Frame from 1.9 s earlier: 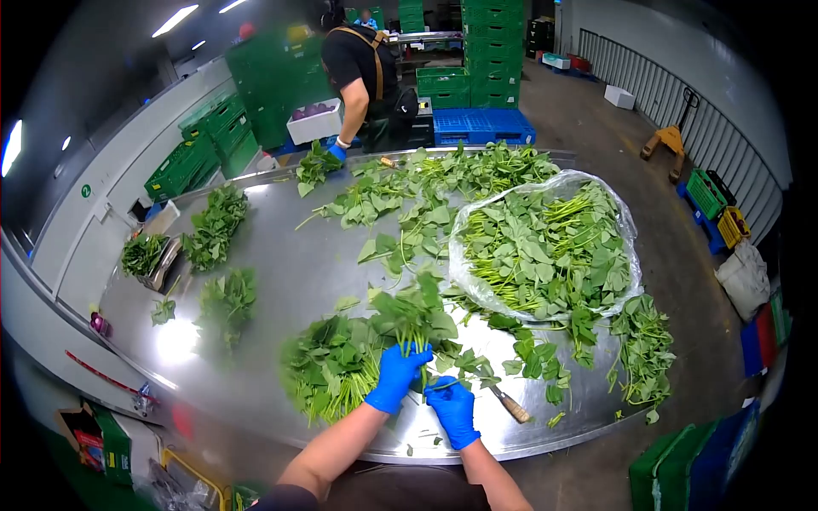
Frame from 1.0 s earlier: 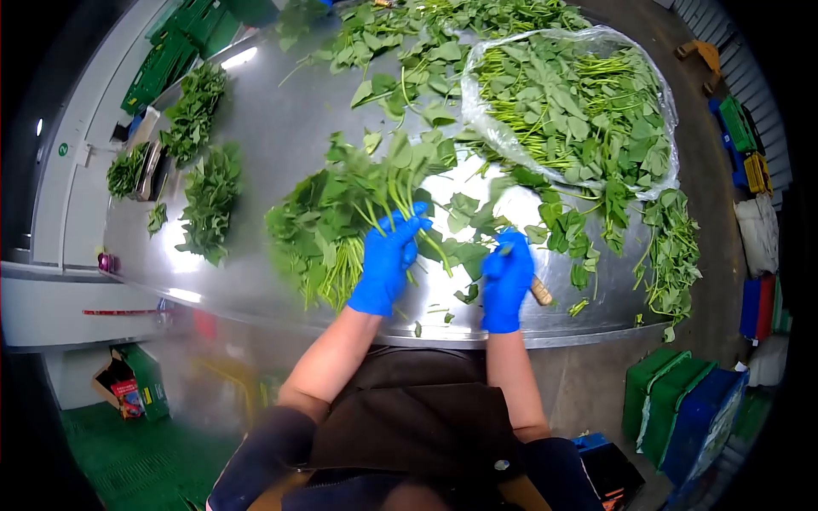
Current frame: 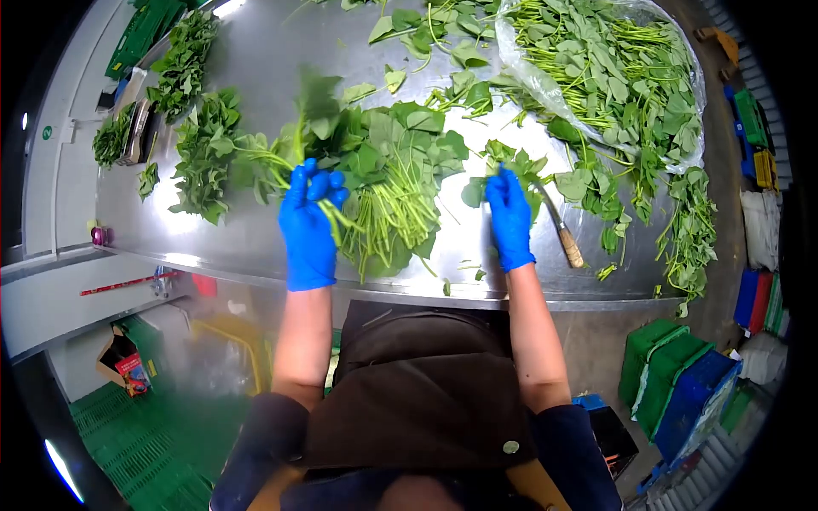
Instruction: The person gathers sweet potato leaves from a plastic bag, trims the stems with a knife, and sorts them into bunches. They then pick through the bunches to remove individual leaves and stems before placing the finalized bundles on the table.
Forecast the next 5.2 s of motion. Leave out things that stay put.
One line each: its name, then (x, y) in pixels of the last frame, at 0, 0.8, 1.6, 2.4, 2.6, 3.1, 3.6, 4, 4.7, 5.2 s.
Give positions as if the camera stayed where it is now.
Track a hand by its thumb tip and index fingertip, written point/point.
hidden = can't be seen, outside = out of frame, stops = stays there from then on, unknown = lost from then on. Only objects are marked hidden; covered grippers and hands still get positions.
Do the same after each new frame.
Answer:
bunch of sweet potato leaves: (291, 156) (339, 162) (369, 146) (251, 158) (259, 173) (271, 158) (360, 149) (371, 159) (235, 173) (273, 171)
sweet potato sprig: hidden hidden hidden hidden hidden hidden hidden hidden (380, 180) (423, 121)
left hand: (298, 170)/(315, 163) (384, 180)/(396, 163) (433, 178)/(435, 174) (266, 180)/(280, 189) (269, 190)/(282, 203) (298, 186)/(312, 172) (418, 181)/(424, 163) (424, 190)/(426, 177) (256, 203)/(263, 184) (313, 191)/(328, 175)
right hand: (483, 191)/(494, 172) (492, 215)/(486, 224) (527, 185)/(512, 175) (526, 173)/(543, 152) (429, 222)/(440, 225) (483, 205)/(482, 198) (473, 228)/(474, 217) (452, 216)/(445, 203) (403, 222)/(418, 228) (440, 210)/(438, 215)

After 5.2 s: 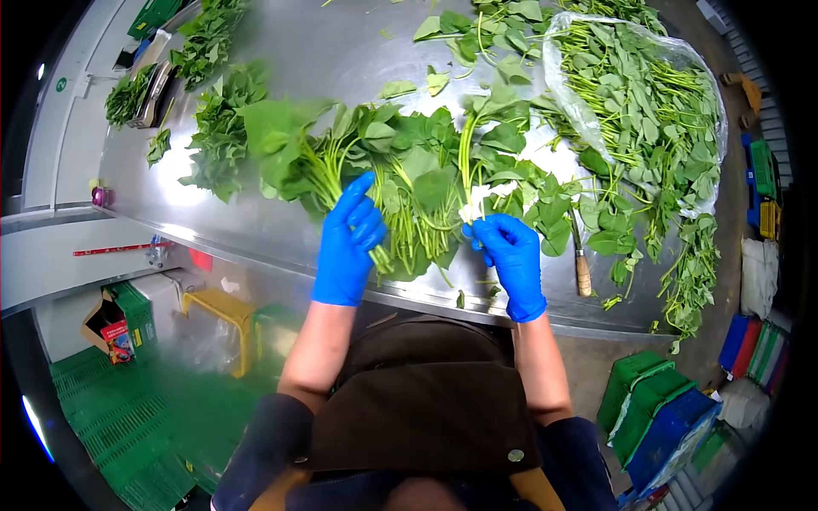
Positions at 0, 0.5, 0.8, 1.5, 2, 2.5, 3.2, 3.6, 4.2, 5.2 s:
bunch of sweet potato leaves: (311, 160) (419, 159) (349, 161) (270, 176) (271, 177) (348, 165) (404, 156) (406, 160) (381, 164) (330, 166)
sweet potato sprig: (473, 134) (479, 152) hidden hidden hidden hidden hidden hidden hidden hidden
sweet potato sprig: hidden hidden hidden (402, 175) (430, 148) (556, 159) hidden hidden hidden hidden
left hand: (351, 188)/(369, 174) (461, 212)/(458, 206) (399, 188)/(402, 179) (304, 203)/(320, 174) (314, 199)/(330, 184) (410, 197)/(418, 177) (470, 219)/(459, 198) (462, 231)/(450, 212) (447, 214)/(440, 197) (398, 189)/(392, 171)
right hand: (477, 227)/(473, 231) (464, 241)/(470, 224) (521, 221)/(511, 206) (446, 247)/(446, 235) (449, 204)/(452, 199) (539, 223)/(530, 219) (475, 240)/(480, 232) (472, 220)/(471, 212) (485, 213)/(481, 207) (594, 207)/(576, 188)

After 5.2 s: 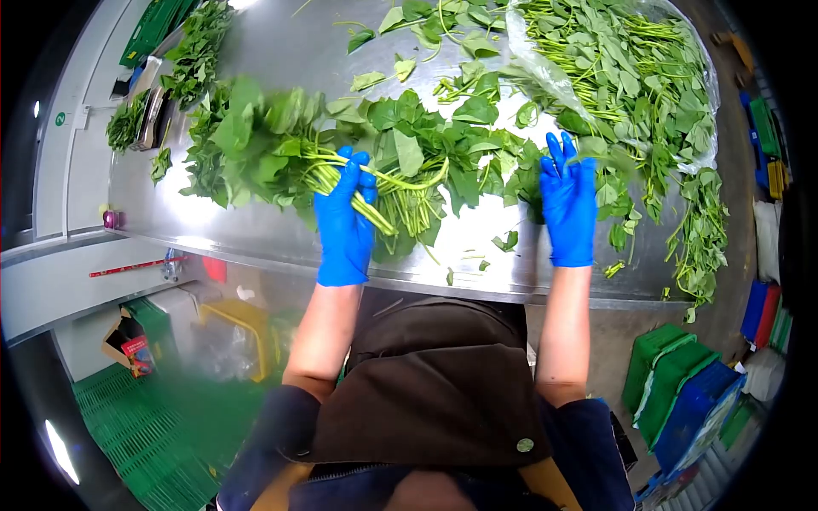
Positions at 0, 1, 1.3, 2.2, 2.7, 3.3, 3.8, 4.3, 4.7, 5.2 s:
bunch of sweet potato leaves: (291, 153) (230, 183) (238, 179) (333, 155) (246, 156) (225, 181) (243, 168) (310, 146) (346, 145) (329, 143)
sweet potato sprig: hidden (385, 166) (418, 102) (414, 120) (280, 118) hidden hidden hidden hidden hidden
sweet potato sprig: hidden hidden hidden hidden hidden (389, 176) (420, 124) (390, 119) hidden hidden
left hand: (354, 165)/(351, 151) (258, 201)/(272, 184) (272, 196)/(283, 191) (404, 202)/(389, 194) (297, 180)/(302, 163) (259, 195)/(262, 201) (277, 186)/(285, 182) (382, 179)/(367, 179) (396, 188)/(379, 182) (362, 188)/(362, 178)
right hand: (566, 161)/(547, 145) (346, 205)/(341, 199) (433, 159)/(420, 137) (429, 198)/(422, 199) (576, 160)/(550, 142) (389, 227)/(410, 229) (438, 190)/(432, 192) (408, 220)/(409, 198) (433, 179)/(419, 172) (419, 159)/(402, 161)

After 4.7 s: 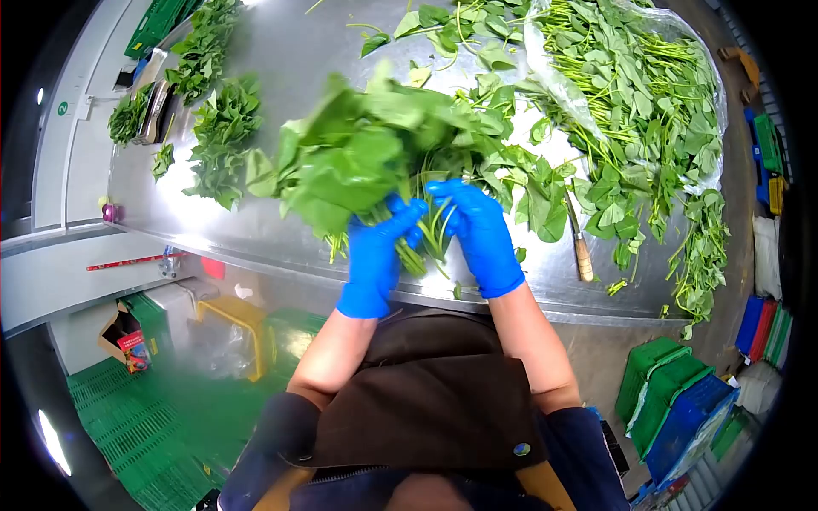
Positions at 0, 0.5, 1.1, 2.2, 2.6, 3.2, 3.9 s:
bunch of sweet potato leaves: (364, 160) (347, 156) (289, 165) (342, 165) (311, 170) (322, 157) (387, 158)
sweet potato sprig: hidden hidden hidden (459, 161) (546, 191) (521, 132) (484, 174)
left hand: (415, 207)/(397, 200) (380, 205)/(380, 195) (328, 183)/(332, 172) (409, 199)/(391, 195) (380, 199)/(375, 199) (393, 198)/(378, 193) (453, 217)/(442, 189)
right hand: (452, 199)/(438, 191) (440, 179)/(421, 178) (483, 199)/(472, 187) (504, 197)/(497, 199) (526, 224)/(528, 228) (524, 183)/(525, 184) (449, 230)/(461, 220)

